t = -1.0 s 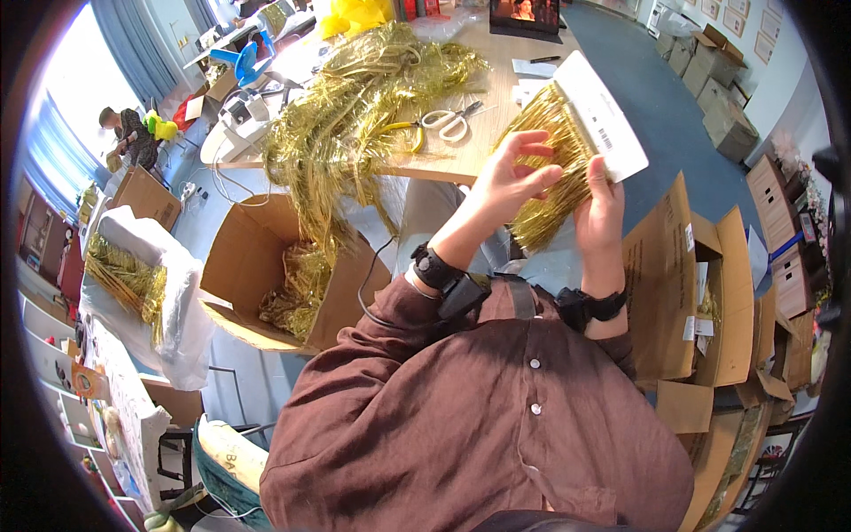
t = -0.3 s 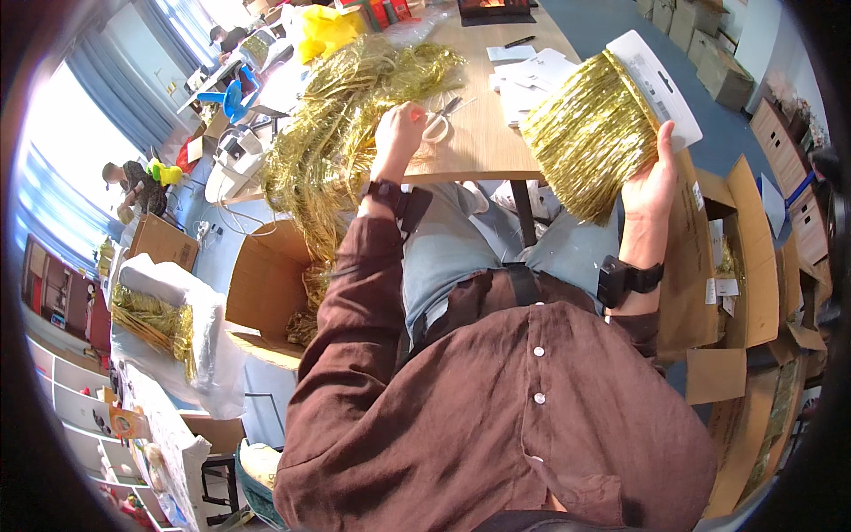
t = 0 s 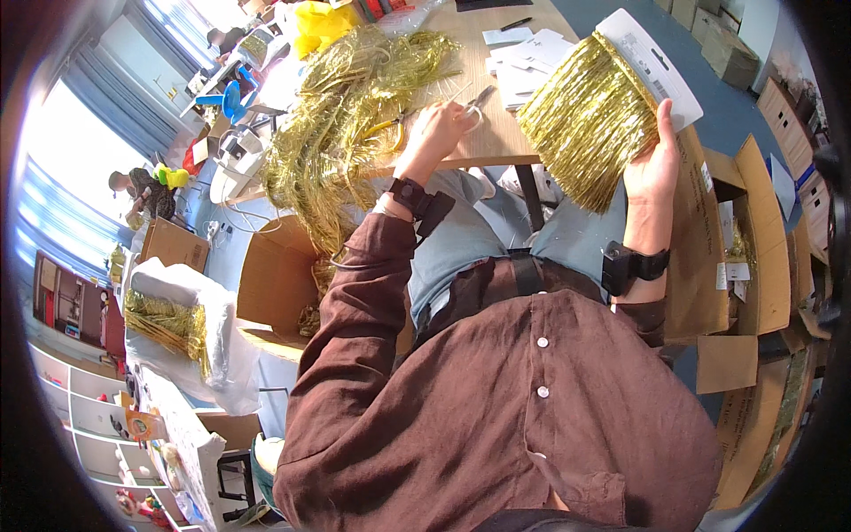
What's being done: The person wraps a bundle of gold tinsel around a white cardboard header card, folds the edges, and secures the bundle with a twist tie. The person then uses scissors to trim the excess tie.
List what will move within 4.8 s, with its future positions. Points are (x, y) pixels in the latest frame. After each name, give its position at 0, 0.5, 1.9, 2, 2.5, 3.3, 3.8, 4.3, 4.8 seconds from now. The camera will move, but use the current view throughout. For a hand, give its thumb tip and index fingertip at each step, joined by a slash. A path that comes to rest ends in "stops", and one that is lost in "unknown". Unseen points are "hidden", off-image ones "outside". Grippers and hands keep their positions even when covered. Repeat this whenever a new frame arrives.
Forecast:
gold tinsel bundle on white header card: (602, 113) (594, 112) (546, 110) (545, 106) (544, 104) (532, 98) (534, 117) (533, 117) (527, 115)
white twist tie: hidden hidden (349, 116) (339, 99) (459, 100) (442, 97) (497, 120) (508, 130) (504, 123)
left hand: (464, 116)/(455, 110) (422, 102)/(411, 100) (337, 160)/(340, 157) (370, 139)/(371, 134) (511, 105)/(517, 103) (499, 103)/(505, 106) (515, 122)/(519, 125) (525, 131)/(526, 132) (512, 126)/(511, 127)
right hand: (668, 103)/(642, 90) (659, 101)/(630, 87) (589, 98)/(580, 84) (587, 100)/(579, 83) (564, 121)/(565, 89) (552, 124)/(544, 93) (555, 137)/(554, 114) stops

